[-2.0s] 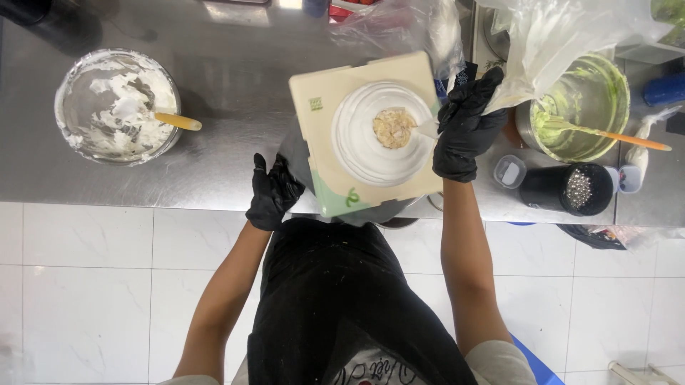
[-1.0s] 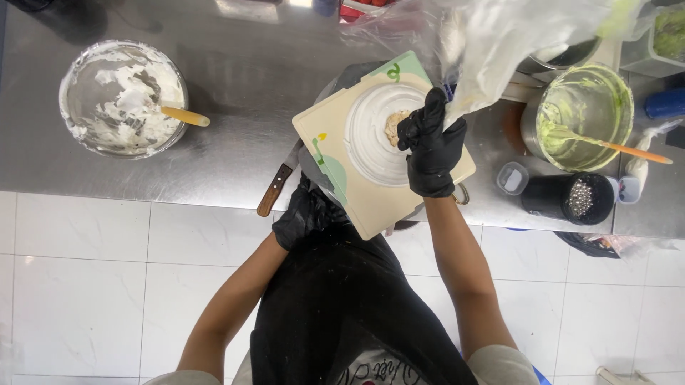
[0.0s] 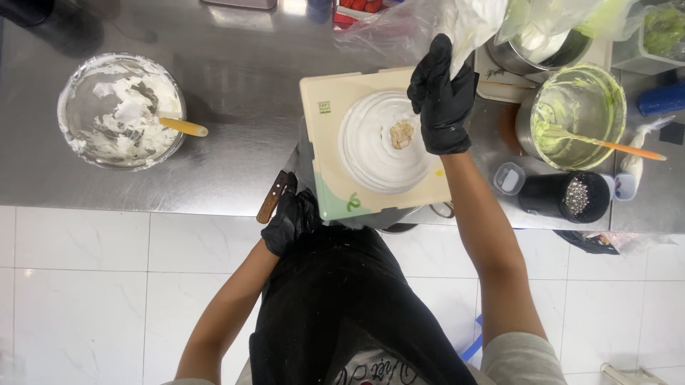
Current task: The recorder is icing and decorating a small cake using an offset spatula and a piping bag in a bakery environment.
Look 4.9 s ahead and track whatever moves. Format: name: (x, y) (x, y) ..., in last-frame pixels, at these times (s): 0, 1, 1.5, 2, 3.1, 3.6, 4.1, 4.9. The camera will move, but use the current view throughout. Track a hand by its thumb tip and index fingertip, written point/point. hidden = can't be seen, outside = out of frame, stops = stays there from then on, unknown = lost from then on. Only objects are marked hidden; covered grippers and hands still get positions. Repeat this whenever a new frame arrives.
clear piping bag of white cream: (466, 37) (446, 118) (419, 57) (454, 40) (448, 58) (517, 40) (431, 50) (575, 133)
left hand: (290, 173)/(315, 173) outside/(441, 1) unknown
right hand: (448, 53)/(435, 58) (466, 6)/(439, 50) (411, 60)/(404, 94) (431, 63)/(417, 62) (412, 93)/(409, 116) (472, 63)/(467, 53) (403, 94)/(399, 105) (506, 148)/(500, 141)

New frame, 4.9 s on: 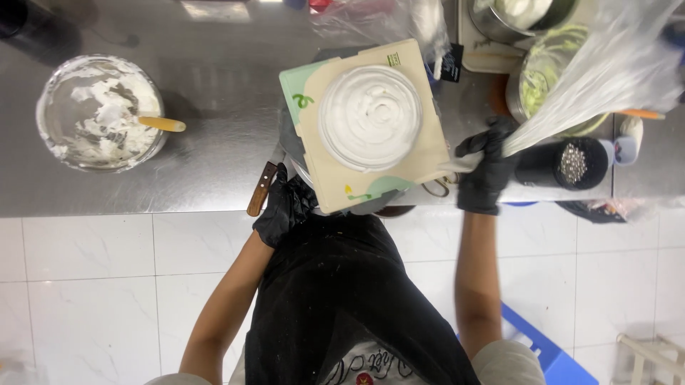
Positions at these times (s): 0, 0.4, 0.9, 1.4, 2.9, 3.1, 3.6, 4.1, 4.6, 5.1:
white frosted cake on square board: (367, 123) (366, 120) (361, 118) (362, 119) (367, 122) (368, 124) (376, 128) (385, 137) (358, 113) (358, 113)
clear piping bag of white cream: (567, 107) (534, 149) (531, 152) (533, 130) (524, 129) (536, 121) (570, 103) (517, 105) (454, 111) (454, 111)
left hand: (281, 162)/(315, 165) (298, 178)/(312, 175) (291, 174)/(303, 177) (283, 172)/(299, 177) (323, 190)/(334, 193) (321, 184)/(337, 187) (289, 162)/(306, 154) (284, 176)/(301, 163) (272, 208)/(256, 194) (263, 210)/(272, 207)
right hand: (496, 128)/(490, 120) (486, 162)/(457, 178) (471, 160)/(447, 181) (474, 141)/(453, 149) (461, 145)/(438, 147) (469, 135)/(447, 141) (509, 125)/(500, 108) (494, 153)/(513, 144) (461, 175)/(478, 165) (268, 194)/(266, 187)

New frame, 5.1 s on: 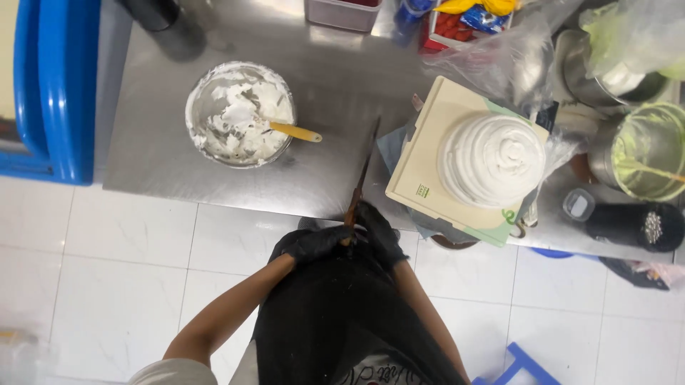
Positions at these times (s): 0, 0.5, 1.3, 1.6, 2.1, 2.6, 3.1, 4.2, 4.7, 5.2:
long knife with wooden handle: (361, 184) (339, 161) (286, 143) stops
black scraper card: (547, 118) (547, 118) (521, 104) (589, 111) (655, 208) (670, 218) outside outside outside (607, 149)
small translucent plastic cup: hidden hidden hidden (548, 91) (557, 96) (490, 91) (643, 131) (628, 101) (492, 87) (484, 96)
left hand: (345, 226)/(350, 224) (338, 228)/(340, 220) (378, 220)/(375, 209) (361, 238)/(358, 227) (555, 105)/(561, 94) (522, 71)/(518, 70) outside (682, 93)/(675, 93) (550, 84)/(544, 88) (575, 140)/(582, 139)
right hand: (366, 214)/(359, 206) (392, 249)/(381, 235) (533, 101)/(536, 101) (594, 123)/(589, 127) (646, 220)/(636, 213) (657, 228)/(646, 220) outside outside (678, 205)/(673, 197) (605, 166)/(605, 160)

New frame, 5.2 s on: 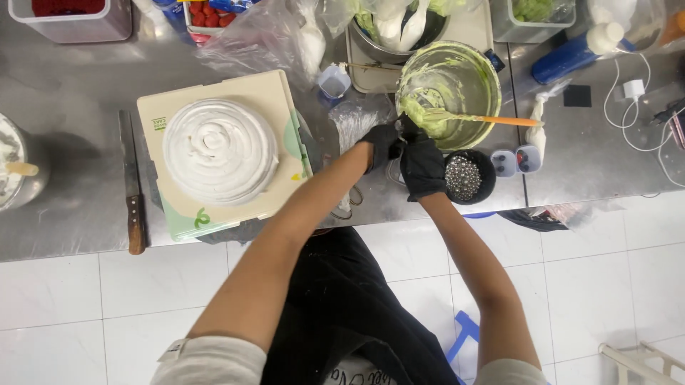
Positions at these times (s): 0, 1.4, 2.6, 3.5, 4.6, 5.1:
black scraper card: (405, 128) (318, 252) hidden outside outside outside
left hand: (394, 121)/(402, 116) (213, 299)/(220, 271) (240, 314)/(255, 298) outside outside outside
right hand: (409, 146)/(409, 139) (333, 260)/(327, 261) (244, 293)/(246, 282) outside outside outside

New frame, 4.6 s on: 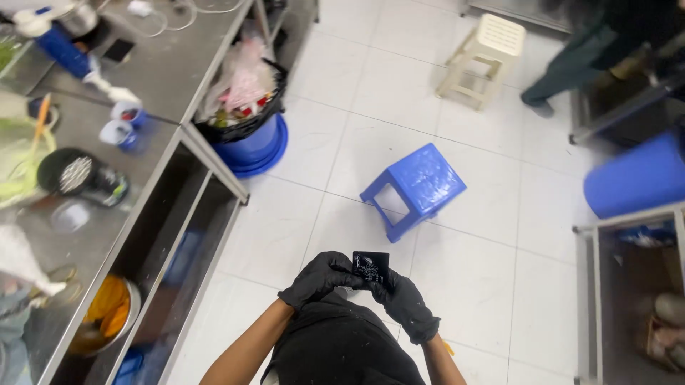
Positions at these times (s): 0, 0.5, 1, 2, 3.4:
black scraper card: (370, 268) (247, 299) (150, 293) outside outside
left hand: (356, 284)/(350, 277) (222, 304)/(222, 298) (15, 348)/(32, 346) outside outside
right hand: (370, 284)/(374, 285) (258, 308)/(254, 299) (156, 312)/(157, 311) outside outside

